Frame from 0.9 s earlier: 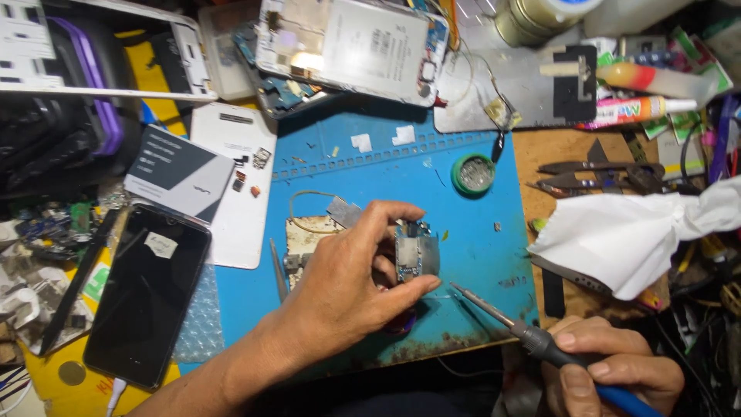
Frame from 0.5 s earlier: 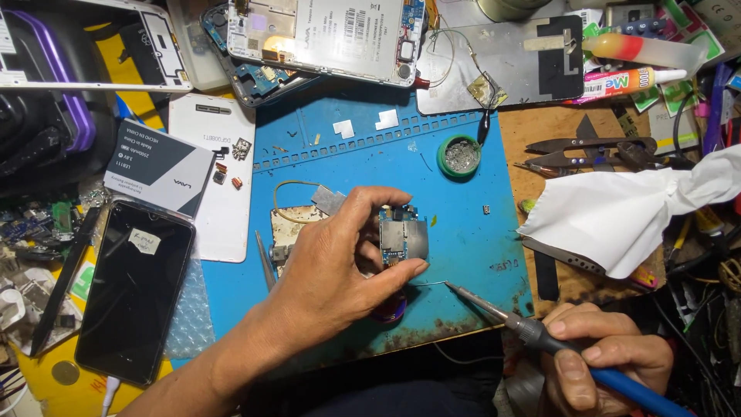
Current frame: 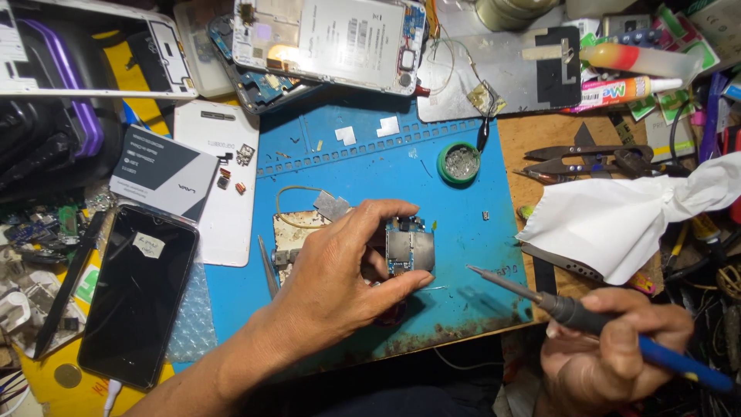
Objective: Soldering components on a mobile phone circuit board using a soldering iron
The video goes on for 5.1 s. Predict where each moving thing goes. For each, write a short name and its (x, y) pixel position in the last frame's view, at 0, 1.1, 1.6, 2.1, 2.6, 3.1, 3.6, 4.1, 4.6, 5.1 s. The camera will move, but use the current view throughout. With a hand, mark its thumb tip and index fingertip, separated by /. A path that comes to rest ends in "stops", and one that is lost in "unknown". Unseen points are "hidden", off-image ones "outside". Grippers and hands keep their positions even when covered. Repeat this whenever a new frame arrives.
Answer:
soldering iron with blue handle: (597, 323) (552, 292) (554, 292) (549, 296) (551, 299) (548, 297) (550, 299) (545, 298) stops
right hand: (616, 323)/(626, 319) (554, 298)/(597, 291) (552, 300)/(595, 292) (547, 299)/(594, 300) (554, 301)/(598, 303) (544, 295)/(582, 297) (548, 296)/(588, 302) (544, 299)/(592, 305) (540, 303)/(586, 308) (545, 305)/(593, 314)

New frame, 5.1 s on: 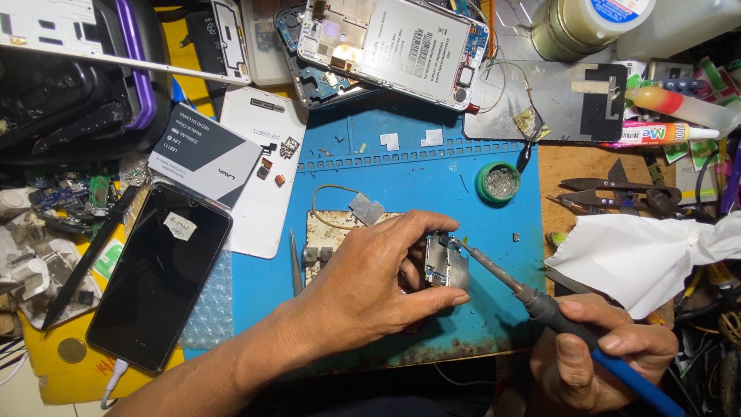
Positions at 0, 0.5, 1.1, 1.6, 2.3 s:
soldering iron with blue handle: (565, 326) (566, 326) (589, 333) (574, 339) (551, 335)
right hand: (569, 331)/(616, 345) (569, 332)/(613, 344) (603, 343)/(637, 344) (576, 343)/(619, 358) (545, 342)/(597, 361)

